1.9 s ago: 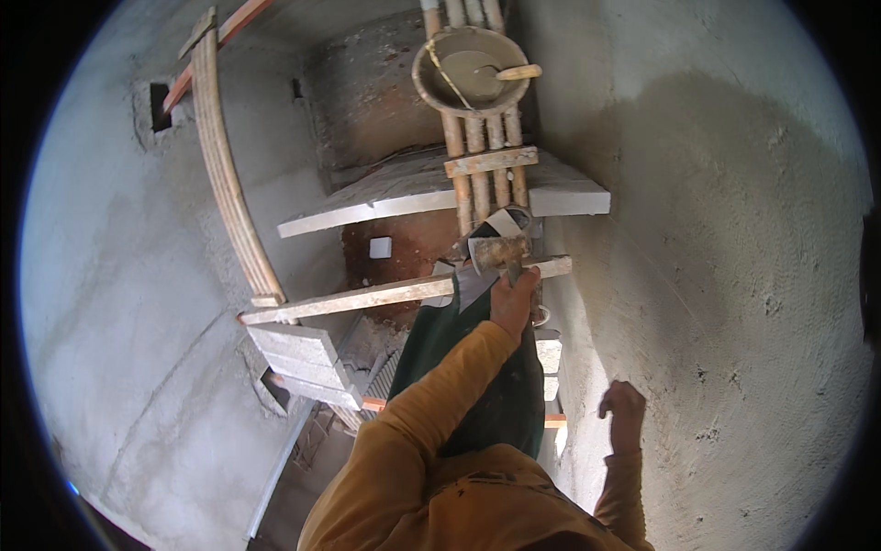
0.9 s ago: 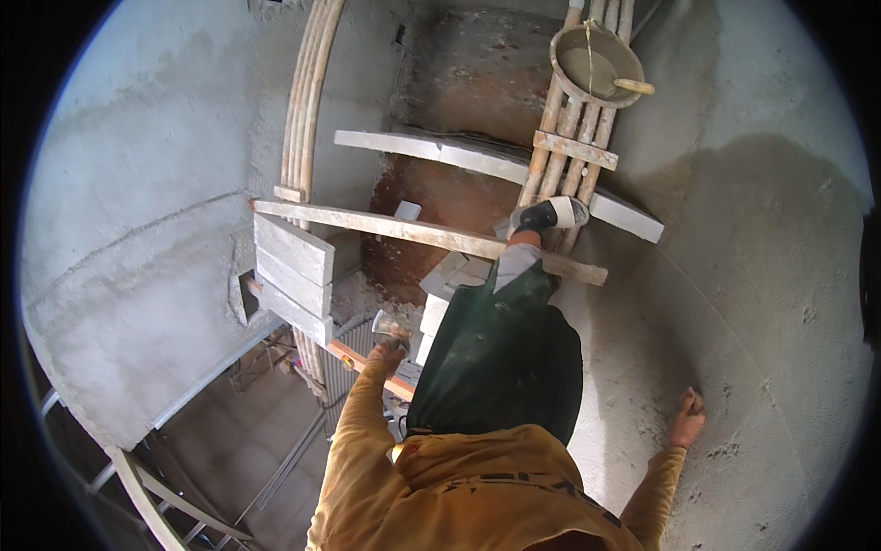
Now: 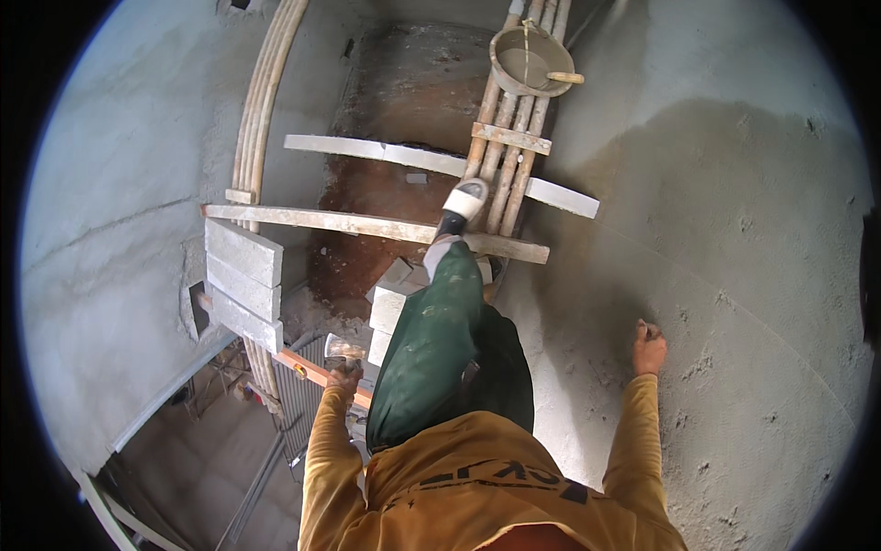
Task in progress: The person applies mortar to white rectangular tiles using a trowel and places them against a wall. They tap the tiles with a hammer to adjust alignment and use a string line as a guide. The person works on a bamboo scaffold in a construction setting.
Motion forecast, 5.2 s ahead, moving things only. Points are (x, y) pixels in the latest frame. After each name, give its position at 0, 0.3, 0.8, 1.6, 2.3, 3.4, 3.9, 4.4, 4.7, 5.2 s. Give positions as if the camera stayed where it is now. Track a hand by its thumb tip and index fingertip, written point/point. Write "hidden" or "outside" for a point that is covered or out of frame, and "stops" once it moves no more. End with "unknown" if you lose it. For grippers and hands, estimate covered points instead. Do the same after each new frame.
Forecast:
metal-handled hatchet hammer: (344, 364) (346, 352) (389, 272) (564, 295) (498, 200) (481, 169) stops
left hand: (361, 369)/(352, 368) (362, 359)/(350, 359) (415, 279)/(409, 282) (489, 208)/(478, 199) (481, 225)/(481, 225) (469, 196)/(470, 197) (432, 154)/(431, 158) (414, 158)/(414, 160) (452, 183)/(451, 175) (493, 195)/(492, 196)
right hand: (642, 321)/(646, 326) (641, 318)/(646, 323) (623, 309)/(623, 316) (550, 291)/(549, 300) (509, 210)/(515, 208) (525, 229)/(528, 230) (550, 236)/(551, 238) (565, 236)/(568, 242) (545, 224)/(546, 228) (527, 217)/(529, 216)

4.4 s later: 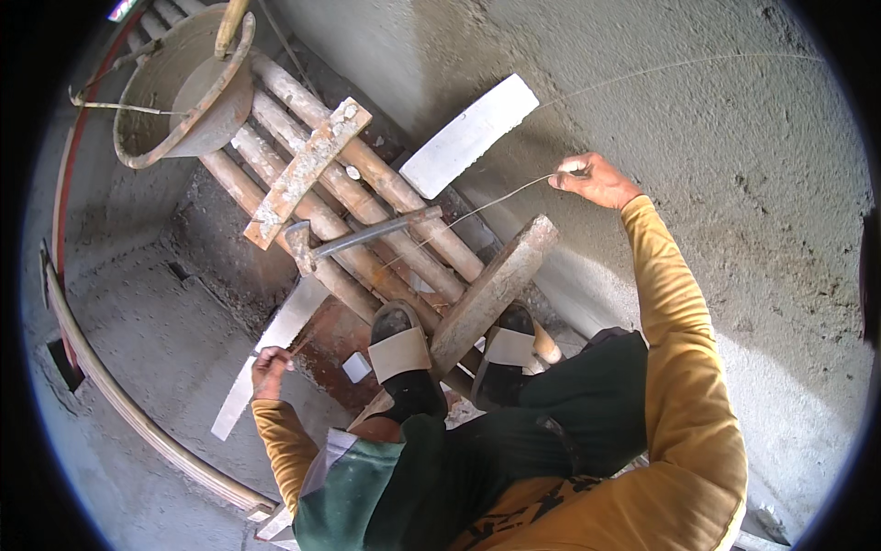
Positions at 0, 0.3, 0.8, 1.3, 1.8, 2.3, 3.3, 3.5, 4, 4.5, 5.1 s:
metal-handled hatchet hammer: (354, 237) (354, 237) (354, 237) (354, 237) (354, 237) (354, 237) (354, 237) (354, 237) (354, 237) (344, 249) (370, 225)
thin string line with nails: (417, 247) (435, 258) (436, 253) (384, 241) (387, 231) (392, 238) (409, 228) (411, 225) (386, 250) (300, 266) (279, 270)
left hand: (281, 353)/(285, 352) (344, 321)/(333, 309) (396, 286)/(397, 284) (268, 316)/(268, 318) (238, 327)/(242, 336) (226, 343)/(231, 354) (414, 236)/(409, 199) (416, 232)/(417, 213) (400, 240)/(406, 245) (309, 262)/(312, 267) (282, 271)/(293, 268)
right hand: (551, 180)/(558, 179) (520, 220)/(525, 218) (478, 238)/(476, 230) (502, 195)/(504, 192) (543, 164)/(544, 163) (559, 164)/(559, 164) (414, 226)/(388, 204) (424, 224)/(410, 183) (410, 256)/(398, 209) (382, 244)/(381, 228) (430, 242)/(437, 228)

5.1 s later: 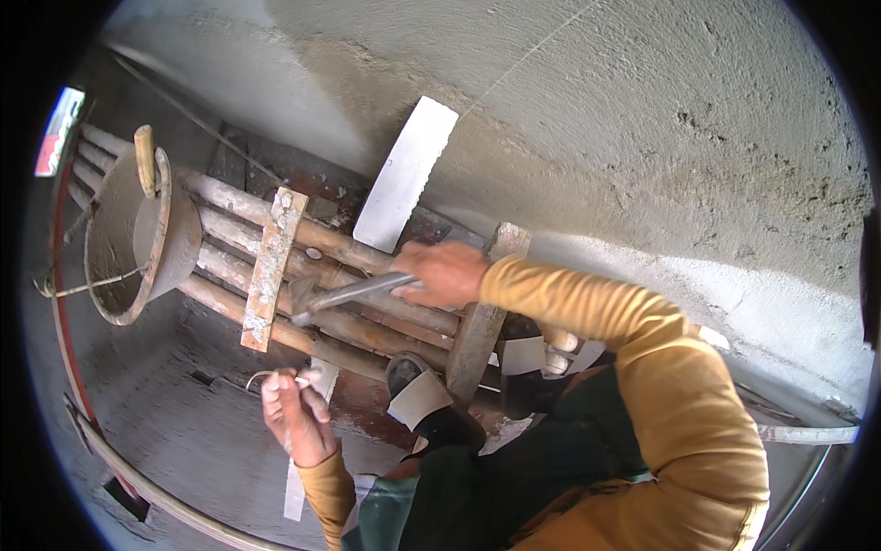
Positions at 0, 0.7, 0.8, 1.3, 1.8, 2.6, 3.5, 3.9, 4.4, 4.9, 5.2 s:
metal-handled hatchet hammer: (350, 292) (522, 269) (527, 255) (562, 221) (463, 187) (435, 192) (458, 213) (548, 255) (503, 304) (504, 311) (508, 313)
thin string line with nails: (277, 377) (428, 197) (478, 249) (546, 269) (374, 209) (375, 201) (376, 206) (386, 205) (371, 181) (381, 159) (383, 161)
left hand: (280, 378)/(289, 371) (459, 191)/(451, 200) (508, 244)/(495, 251) (552, 279)/(540, 277) (397, 196)/(385, 195) (394, 204)/(385, 203) (393, 198)/(384, 198) (402, 191)/(396, 195) (398, 165)/(396, 172) (403, 148)/(400, 155) (401, 153)/(404, 157)
right hand: (403, 296)/(406, 278) (540, 290)/(551, 288) (540, 285)/(546, 286) (554, 274)/(552, 272) (482, 211)/(482, 233) (441, 205)/(431, 221) (470, 240)/(469, 251) (578, 280)/(587, 277) (536, 327)/(543, 317) stops

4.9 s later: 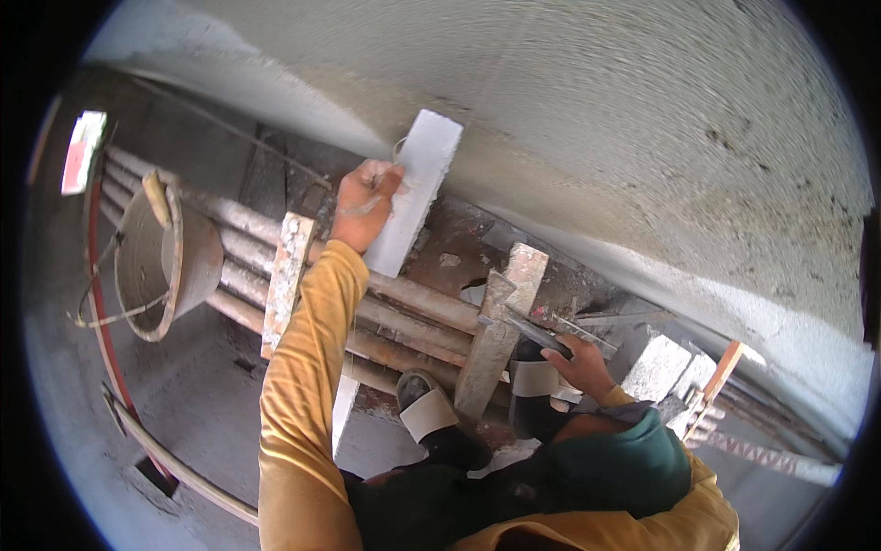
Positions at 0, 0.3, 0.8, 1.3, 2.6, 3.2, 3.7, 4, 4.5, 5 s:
metal-handled hatchet hammer: (526, 326) (527, 328) (554, 286) (553, 243) (544, 244) (584, 259) (594, 314) (604, 322) (601, 329) (595, 318)
thin string line with nails: (379, 183) (381, 185) (470, 232) (524, 292) (522, 286) (432, 189) (443, 126) (451, 123) stops
left hand: (400, 171)/(400, 177) (398, 177)/(404, 179) (475, 235)/(472, 239) (539, 286)/(538, 285) (530, 288)/(527, 284) (447, 191)/(446, 198) (456, 135)/(445, 133) (466, 136)/(451, 131) (466, 133)/(452, 123) (466, 134)/(454, 123)
right hand: (546, 354)/(557, 340) (547, 356)/(558, 341) (549, 332)/(559, 323) (538, 301)/(537, 290) (533, 302)/(531, 294) (565, 309)/(566, 311) (579, 354)/(581, 357) (588, 365)/(590, 368) (587, 371)/(589, 373) (602, 344)/(611, 330)

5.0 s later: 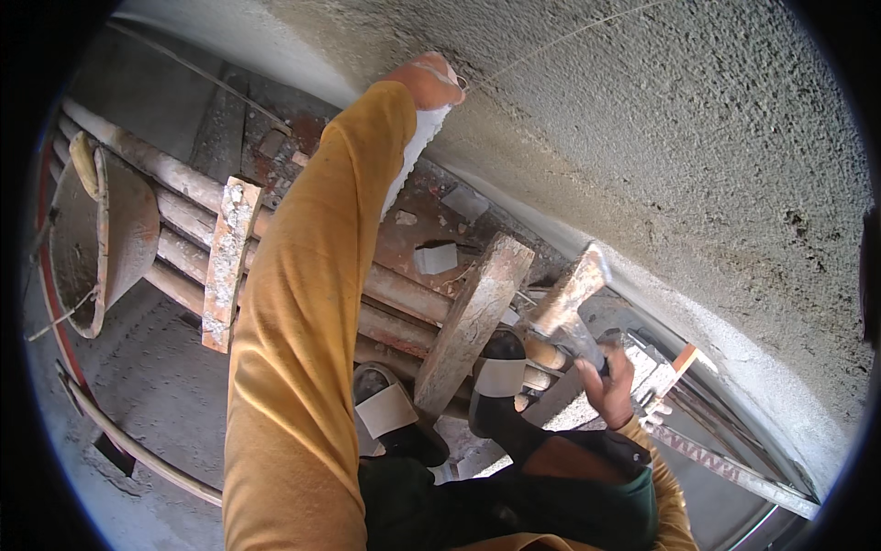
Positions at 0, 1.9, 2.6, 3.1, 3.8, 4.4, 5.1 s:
metal-handled hatchet hammer: (577, 328) (479, 173) (477, 168) (483, 154) (494, 152) (570, 355) (559, 343)
thin string line with nails: (452, 77) (452, 79) (452, 73) (452, 73) (451, 72) (460, 93) (462, 99)
left hand: (462, 97)/(446, 81) (468, 105)/(446, 90) (466, 95)/(448, 82) (465, 93)/(447, 74) (468, 91)/(447, 77) (459, 111)/(454, 107) (450, 126)/(442, 127)
right hand: (581, 358)/(592, 344) (510, 193)/(533, 182) (504, 194)/(531, 183) (507, 187)/(534, 180) (510, 188)/(538, 183) (583, 376)/(599, 365) (568, 368)/(580, 365)

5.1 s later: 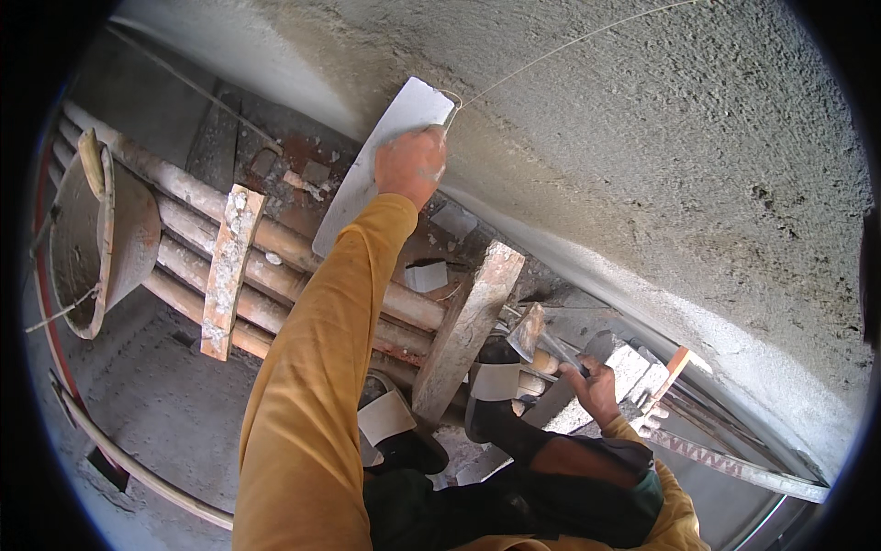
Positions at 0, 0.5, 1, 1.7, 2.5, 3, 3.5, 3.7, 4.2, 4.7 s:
metal-handled hatchet hammer: (552, 346) (544, 342) (539, 292) (541, 290) (645, 252) (755, 334) hidden hidden hidden hidden
thin string line with nails: (453, 114) (450, 120) (417, 168) (409, 174) (369, 265) (303, 449) outside outside outside outside
left hand: (442, 140)/(434, 141) (439, 149)/(432, 147) (373, 237)/(370, 233) (358, 255)/(351, 252) (329, 372)/(331, 370) (298, 490)/(290, 487) outside outside outside outside
right hand: (562, 370)/(574, 366) (556, 365)/(566, 362) (555, 326)/(563, 322) (553, 322)/(557, 321) (631, 292)/(644, 299) (746, 371)/(761, 364) unknown

